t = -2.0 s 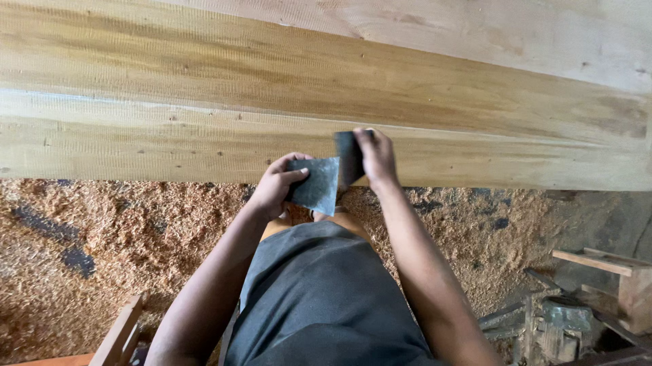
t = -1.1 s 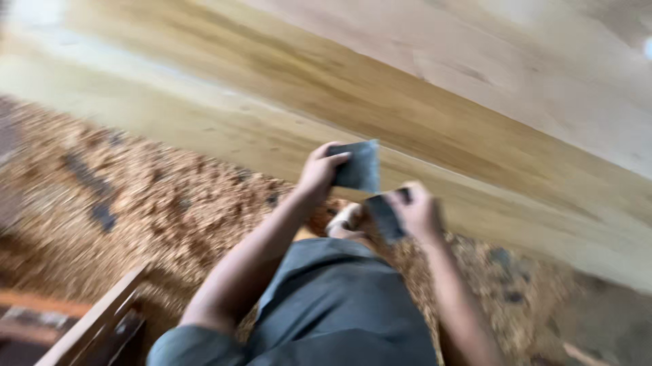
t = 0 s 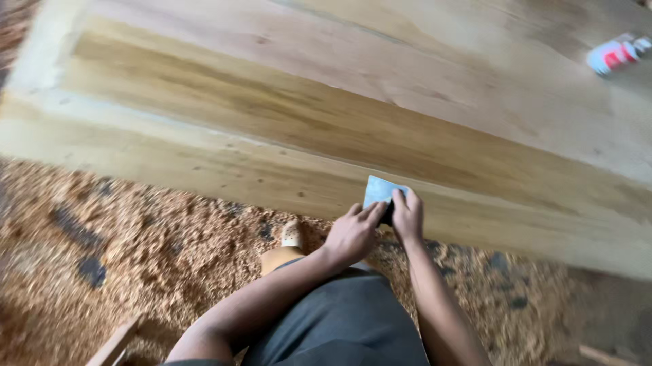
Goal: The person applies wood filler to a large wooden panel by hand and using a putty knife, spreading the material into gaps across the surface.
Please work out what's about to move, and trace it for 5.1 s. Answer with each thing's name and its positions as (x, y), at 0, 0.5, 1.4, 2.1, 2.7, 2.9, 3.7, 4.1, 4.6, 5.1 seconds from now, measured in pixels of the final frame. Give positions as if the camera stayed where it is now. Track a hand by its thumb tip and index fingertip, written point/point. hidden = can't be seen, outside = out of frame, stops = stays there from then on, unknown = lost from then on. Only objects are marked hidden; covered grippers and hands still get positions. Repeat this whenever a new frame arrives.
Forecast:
square dark metal scraper: (382, 196) (397, 201) (394, 216) (369, 208) (365, 205) (368, 209) (392, 220) (452, 241) (536, 257) (557, 184)
square dark metal scraper: hidden hidden hidden (411, 215) (392, 227) (400, 227) (420, 234) (501, 259) (567, 275) (584, 218)
left hand: (370, 232)/(383, 203) (375, 224)/(392, 199) (356, 190)/(360, 178) (370, 191)/(375, 194) (366, 193)/(368, 194) (371, 198)/(373, 200) (393, 206)/(396, 209) (456, 228)/(456, 225) (540, 246)/(539, 248) (557, 177)/(558, 178)
right hand: (397, 190)/(394, 190) (410, 196)/(404, 199) (413, 204)/(407, 199) (427, 204)/(419, 208) (398, 210)/(394, 213) (411, 212)/(405, 206) (429, 221)/(426, 217) (523, 251)/(512, 240) (581, 267)/(570, 260) (589, 214)/(579, 208)

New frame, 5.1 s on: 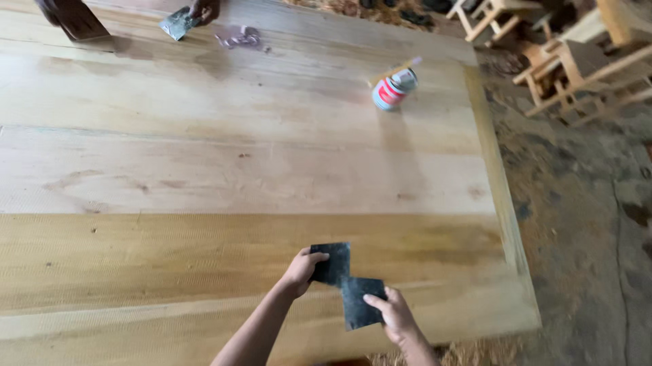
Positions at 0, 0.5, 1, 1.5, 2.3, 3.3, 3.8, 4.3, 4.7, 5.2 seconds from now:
square dark metal scraper: (330, 263) (299, 218) hidden hidden (365, 245) (353, 351) (477, 342) (518, 309) (508, 297) (509, 287)
square dark metal scraper: (363, 302) (356, 131) (262, 27) (274, 53) (417, 254) outside outside (563, 309) (553, 306) (565, 305)
left hand: (326, 255)/(333, 253) (291, 221)/(294, 214) (292, 237)/(283, 230) (300, 231)/(290, 224) (353, 254)/(357, 231) (342, 349)/(345, 336) (472, 338)/(474, 328) (512, 302)/(513, 293) (502, 293)/(502, 285) (506, 286)/(505, 279)
right hand: (365, 298)/(361, 287) (360, 131)/(360, 128) (275, 33)/(263, 37) (293, 47)/(281, 51) (433, 259)/(417, 249) outside outside (570, 314)/(562, 303) (561, 311)/(552, 300) (576, 318)/(568, 299)

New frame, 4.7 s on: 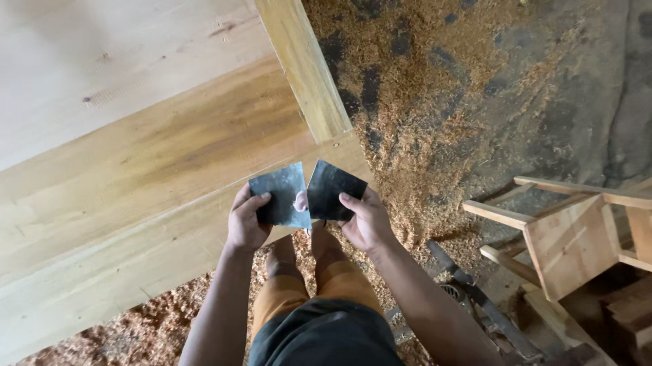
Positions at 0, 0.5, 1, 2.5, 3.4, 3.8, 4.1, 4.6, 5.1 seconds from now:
square dark metal scraper: (280, 196) (287, 179) (259, 164) (281, 194) (263, 201) (247, 208) (240, 207) (227, 195) (238, 191)
square dark metal scraper: (334, 192) (331, 193) (326, 175) (326, 161) (306, 149) (266, 96) (270, 130) (238, 110) (280, 125)
left hand: (265, 196)/(272, 182) (277, 182)/(283, 170) (249, 168)/(250, 155) (270, 198)/(272, 186) (252, 208)/(255, 197) (235, 215)/(237, 202) (228, 211)/(231, 199) (213, 201)/(215, 191) (223, 192)/(226, 179)
right hand: (343, 196)/(338, 182) (348, 207)/(331, 186) (337, 176)/(317, 170) (344, 157)/(325, 154) (315, 159)/(307, 144) (283, 101)/(264, 87) (287, 133)/(274, 118) (253, 123)/(242, 107) (298, 126)/(285, 109)

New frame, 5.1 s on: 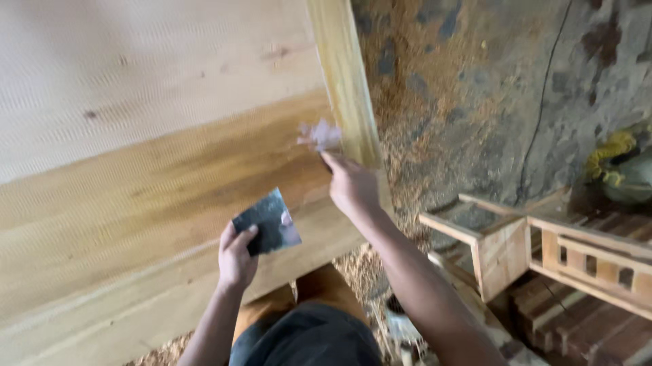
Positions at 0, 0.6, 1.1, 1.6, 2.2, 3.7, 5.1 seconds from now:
square dark metal scraper: (267, 223) (255, 216) (256, 220) (246, 220) (253, 214) (296, 201) (319, 147)
square dark metal scraper: (326, 161) (285, 126) (345, 117) (309, 120) (287, 116) (360, 155) (319, 35)
left hand: (251, 223)/(254, 209) (240, 220)/(241, 208) (241, 226)/(242, 213) (231, 227)/(232, 213) (239, 221)/(240, 209) (283, 212)/(279, 197) (315, 161)/(303, 152)
right hand: (345, 164)/(334, 145) (299, 138)/(285, 119) (348, 130)/(352, 107) (317, 121)/(305, 111) (299, 130)/(293, 110) (370, 160)/(361, 148) (323, 19)/(306, 44)

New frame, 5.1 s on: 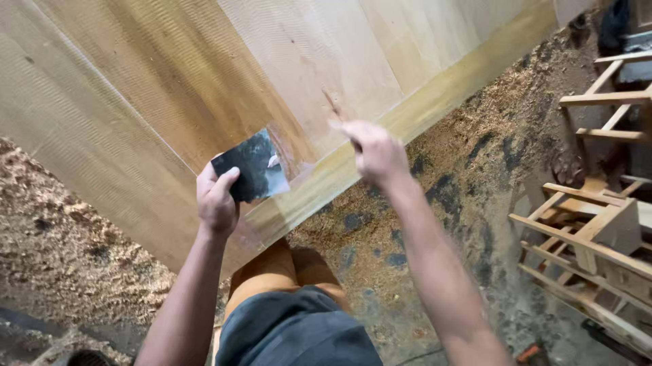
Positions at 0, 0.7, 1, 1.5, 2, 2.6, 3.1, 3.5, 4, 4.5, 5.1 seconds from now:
square dark metal scraper: (251, 168) (266, 176) (262, 177) (273, 183) (287, 176) (302, 172) (296, 164) (301, 166) (306, 173) (318, 183) (329, 190)
square dark metal scraper: (346, 132) (323, 97) (329, 95) (338, 79) (397, 74) (393, 54) (373, 55) (389, 86) (406, 111) (403, 105) (395, 143)
left hand: (234, 168)/(239, 154) (251, 180)/(257, 168) (247, 181)/(252, 166) (257, 187)/(261, 172) (268, 181)/(272, 167) (286, 174)/(290, 160) (281, 169)/(284, 156) (285, 168)/(288, 156) (291, 178)/(294, 163) (303, 189)/(304, 173) (313, 196)/(313, 174)
right hand: (359, 131)/(336, 125) (338, 103)/(325, 90) (330, 98)/(324, 90) (351, 82)/(337, 73) (415, 85)/(401, 77) (399, 59)/(397, 53) (390, 58)/(370, 51) (398, 84)/(384, 83) (402, 113)/(397, 106) (418, 119)/(407, 105) (406, 134)/(394, 128)

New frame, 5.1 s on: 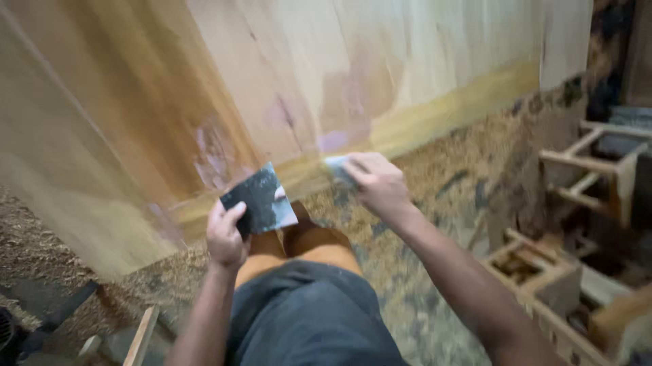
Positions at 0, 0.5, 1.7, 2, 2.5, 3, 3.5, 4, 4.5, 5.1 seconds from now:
square dark metal scraper: (260, 200) (232, 210) (176, 222) (187, 209) (205, 205) (199, 189) (271, 138) (241, 65) (259, 120) (242, 95)
square dark metal scraper: (340, 169) (296, 157) (289, 152) (262, 173) (283, 153) (268, 152) (314, 139) (373, 81) (354, 47) (339, 20)
left hand: (240, 203)/(248, 179) (213, 214)/(220, 197) (157, 228)/(164, 207) (166, 212)/(173, 194) (184, 201)/(193, 184) (175, 190)/(187, 169) (254, 132)/(266, 121) (221, 69)/(224, 57) (240, 124)/(243, 110) (223, 100)/(230, 87)
right hand: (353, 163)/(343, 153) (314, 166)/(298, 149) (307, 159)/(288, 142) (275, 168)/(258, 161) (301, 146)/(281, 130) (283, 155)/(267, 149) (340, 145)/(305, 131) (382, 84)/(359, 69) (365, 60)/(358, 55) (345, 36)/(337, 34)

